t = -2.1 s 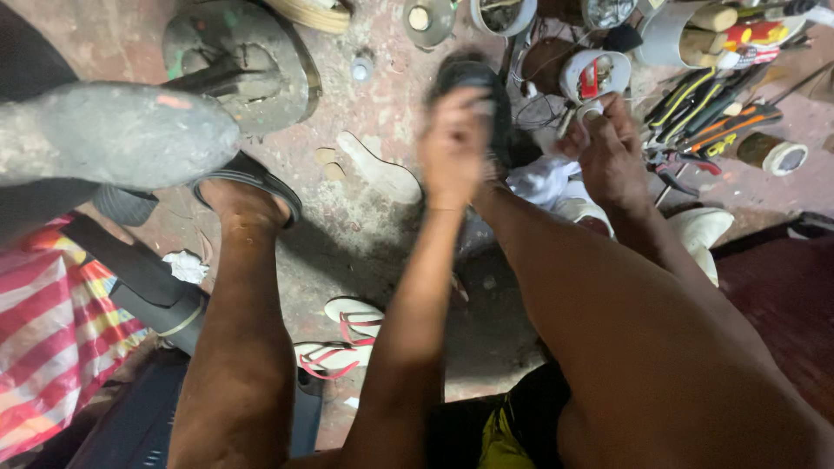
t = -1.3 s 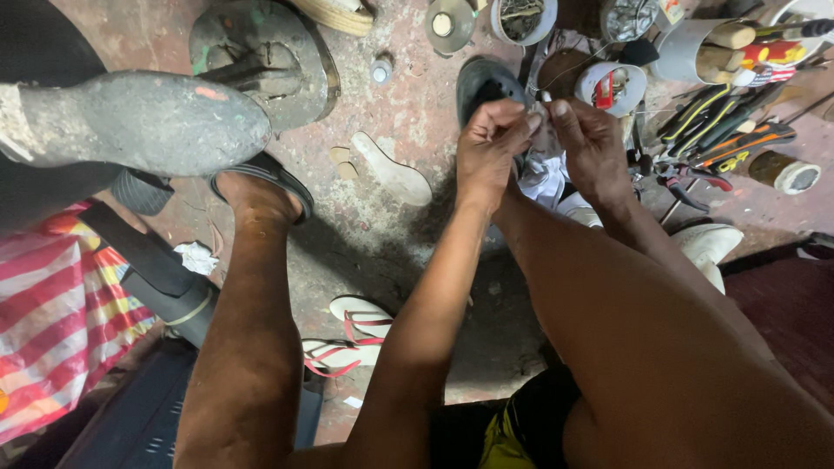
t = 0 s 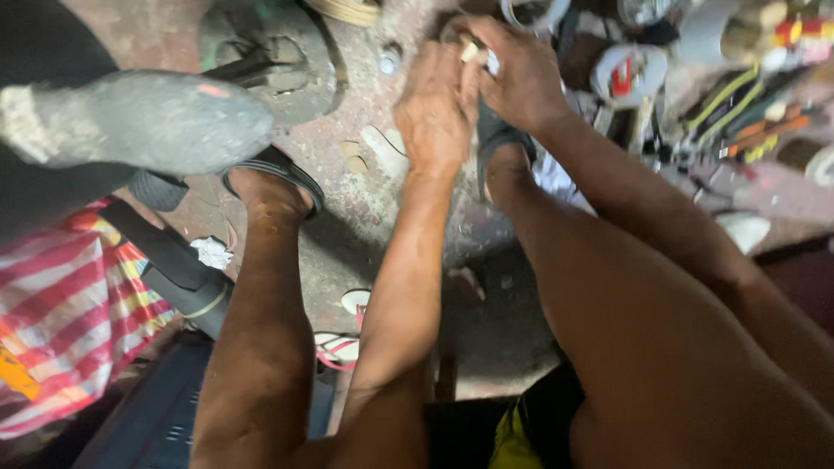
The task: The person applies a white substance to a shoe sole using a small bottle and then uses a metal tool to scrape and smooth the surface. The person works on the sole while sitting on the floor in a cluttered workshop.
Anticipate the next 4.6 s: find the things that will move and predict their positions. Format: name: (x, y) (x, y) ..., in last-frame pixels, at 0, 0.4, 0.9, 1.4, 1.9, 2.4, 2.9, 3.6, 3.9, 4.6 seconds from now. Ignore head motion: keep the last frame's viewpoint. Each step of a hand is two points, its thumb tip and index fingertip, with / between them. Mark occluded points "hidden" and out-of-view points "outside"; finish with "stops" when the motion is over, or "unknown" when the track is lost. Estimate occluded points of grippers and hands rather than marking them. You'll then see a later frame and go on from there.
small clear glass bottle: (457, 35) (465, 39) (468, 41) (468, 41) (473, 48) (477, 143) (474, 153) (452, 172) stops
small cork stopper: (469, 52) (459, 66) (397, 89) stops
white cloth rag: (553, 172) (556, 171) (557, 168) (552, 156) (556, 145) (562, 184) (557, 183) (555, 162) stops
left hand: (480, 57)/(462, 46) (467, 66)/(456, 63) (399, 105)/(390, 92) (457, 108)/(432, 84) (488, 72)/(454, 18) (492, 175)/(459, 116) (482, 190)/(460, 142) (468, 187)/(467, 159) (467, 185)/(462, 156) (462, 183)/(458, 153)
right hand: (468, 60)/(457, 21) (473, 63)/(461, 20) (553, 81)/(548, 63) (534, 110)/(539, 91) (545, 96)/(547, 91) (505, 104)/(497, 93) (489, 121)/(481, 109) (474, 110)/(460, 103) (473, 106)/(459, 102) (468, 104)/(455, 100)

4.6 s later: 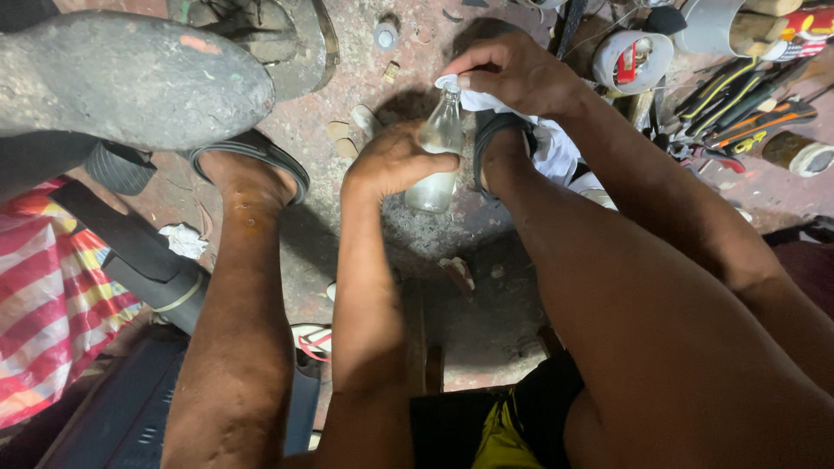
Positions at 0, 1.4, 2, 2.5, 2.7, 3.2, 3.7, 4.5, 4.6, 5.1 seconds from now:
small clear glass bottle: (437, 154) (441, 57) (414, 57) stops
white cloth rag: (553, 146) (533, 131) (599, 133) outside outside (744, 439) outside outside outside outside
beige shoe sole: (366, 122) (366, 122) (364, 146) (398, 246) (375, 372) hidden outside hidden hidden hidden
left hand: (452, 166)/(447, 136) (471, 76)/(416, 28) (405, 135)/(366, 146) (374, 140)/(375, 119) (348, 190)/(375, 139) outside (462, 440)/(553, 411) outside/(521, 403) (396, 467)/(489, 392) outside/(564, 463)
right hand: (459, 82)/(445, 79) (539, 89)/(525, 83) (654, 154)/(639, 147) outside outside outside outside outside outside outside

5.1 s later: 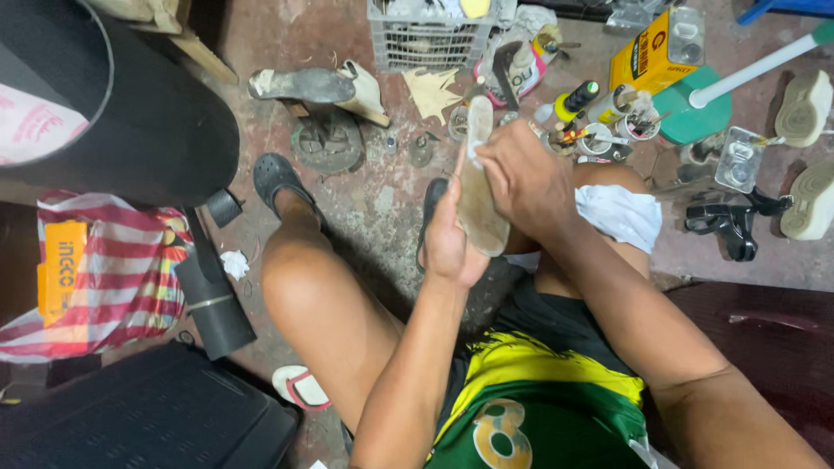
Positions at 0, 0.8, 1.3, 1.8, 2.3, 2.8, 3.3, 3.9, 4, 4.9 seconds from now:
white cloth rag: (615, 215) (613, 198) (614, 194) (622, 207) (587, 261) (561, 270) (561, 270) hidden hidden hidden
beige shoe sole: (480, 185) (484, 207) (474, 203) (446, 176) (414, 74) (423, 87) (462, 67) (474, 68) (480, 69) (616, 160)
metal scissors: hidden hidden hidden hidden hidden (601, 205) (580, 202) (617, 220) (630, 207) (674, 228)
left hand: (448, 182)/(470, 144) (467, 179)/(487, 143) (450, 169)/(474, 143) (407, 150)/(440, 123) (403, 65)/(385, 41) (377, 71)/(400, 73) (423, 57)/(432, 65) (436, 63)/(445, 63) (439, 60)/(453, 57) (646, 186)/(631, 140)
right hand: (479, 173)/(477, 160) (488, 153)/(480, 145) (480, 185)/(473, 178) (564, 169)/(559, 159) (664, 249)/(661, 240) (611, 208)/(608, 208) (575, 204)/(604, 203) (609, 224)/(610, 231) (624, 221)/(619, 224) (703, 240)/(648, 278)

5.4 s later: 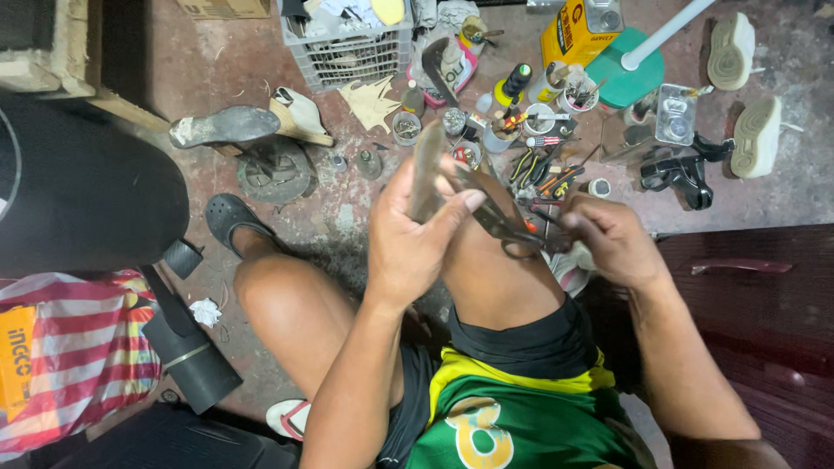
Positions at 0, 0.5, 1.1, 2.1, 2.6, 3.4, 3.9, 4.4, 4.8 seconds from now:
beige shoe sole: (425, 176) (369, 188) (314, 181) (415, 204) (440, 207) (432, 227) (431, 223) (426, 209) (433, 217)
metal scissors: (490, 215) (447, 209) (416, 197) (502, 152) (649, 89) (476, 197) (483, 207) (478, 183) (468, 198)
left hand: (477, 198)/(458, 170) (415, 181)/(388, 160) (339, 166)/(314, 149) (462, 212)/(445, 179) (423, 169)/(436, 149) (422, 171)/(433, 172) (417, 168)/(423, 175) (423, 156)/(428, 165) (426, 157)/(424, 175)
right hand: (563, 216)/(568, 235) (586, 195)/(584, 210) (558, 180)/(548, 154) (517, 181)/(479, 152) (640, 96)/(621, 94) (471, 211)/(471, 199) (486, 214)/(487, 205) (473, 197)/(478, 181) (469, 206)/(471, 193)

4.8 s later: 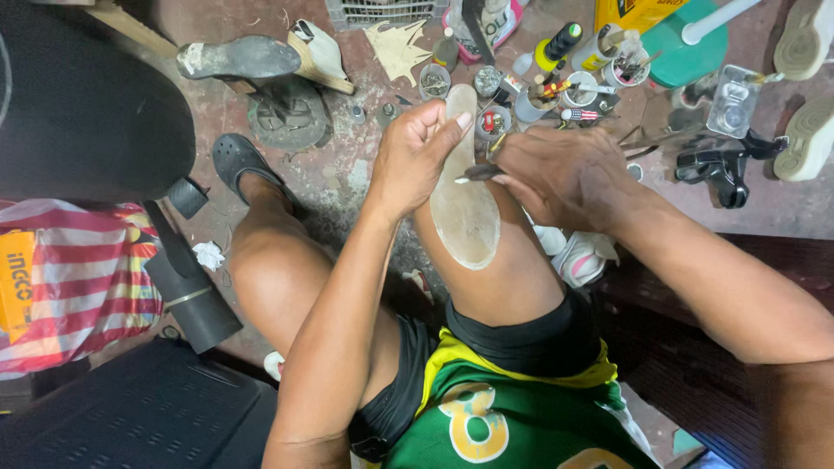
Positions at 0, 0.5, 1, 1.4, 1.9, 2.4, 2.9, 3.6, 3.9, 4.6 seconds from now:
metal scissors: (506, 172) (520, 190) (528, 167) (521, 185) (532, 210) (515, 169) (511, 194) (513, 167) (491, 175) (502, 212)
left hand: (467, 118)/(460, 138) (467, 113)/(455, 133) (474, 126)/(470, 136) (475, 126)/(460, 143) (462, 115)/(445, 143) (470, 119)/(449, 147) (463, 117)/(446, 145) (464, 121)/(444, 153) (462, 122)/(438, 155) (450, 114)/(433, 149)
right hand: (506, 181)/(510, 167) (524, 199)/(528, 187) (523, 185)/(521, 170) (526, 195)/(522, 179) (534, 217)/(533, 204) (519, 177)/(521, 164) (523, 196)/(523, 188) (514, 178)/(524, 162) (499, 186)/(511, 172) (527, 221)/(525, 207)

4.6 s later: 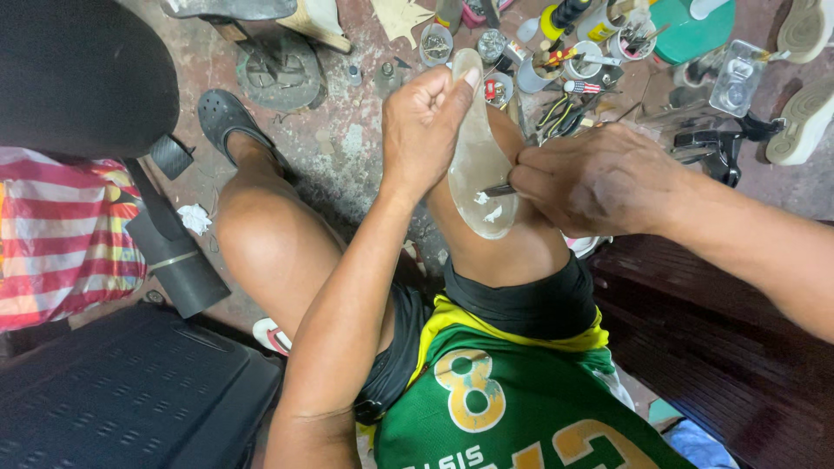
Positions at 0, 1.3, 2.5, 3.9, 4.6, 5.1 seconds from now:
beige shoe sole: (477, 154) (489, 163) (492, 154) (472, 149) (465, 154) (438, 124)
metal scissors: (516, 188) (508, 147) (540, 155) (541, 121) (568, 95) (520, 127)
left hand: (472, 78)/(448, 116) (490, 93)/(469, 121) (490, 85)/(482, 107) (473, 78)/(479, 64) (496, 92)/(496, 90) (426, 29)/(450, 50)
right hand: (540, 199)/(540, 185) (503, 160)/(526, 147) (543, 173)/(559, 158) (553, 124)/(545, 103) (581, 69)/(606, 62) (527, 138)/(516, 121)

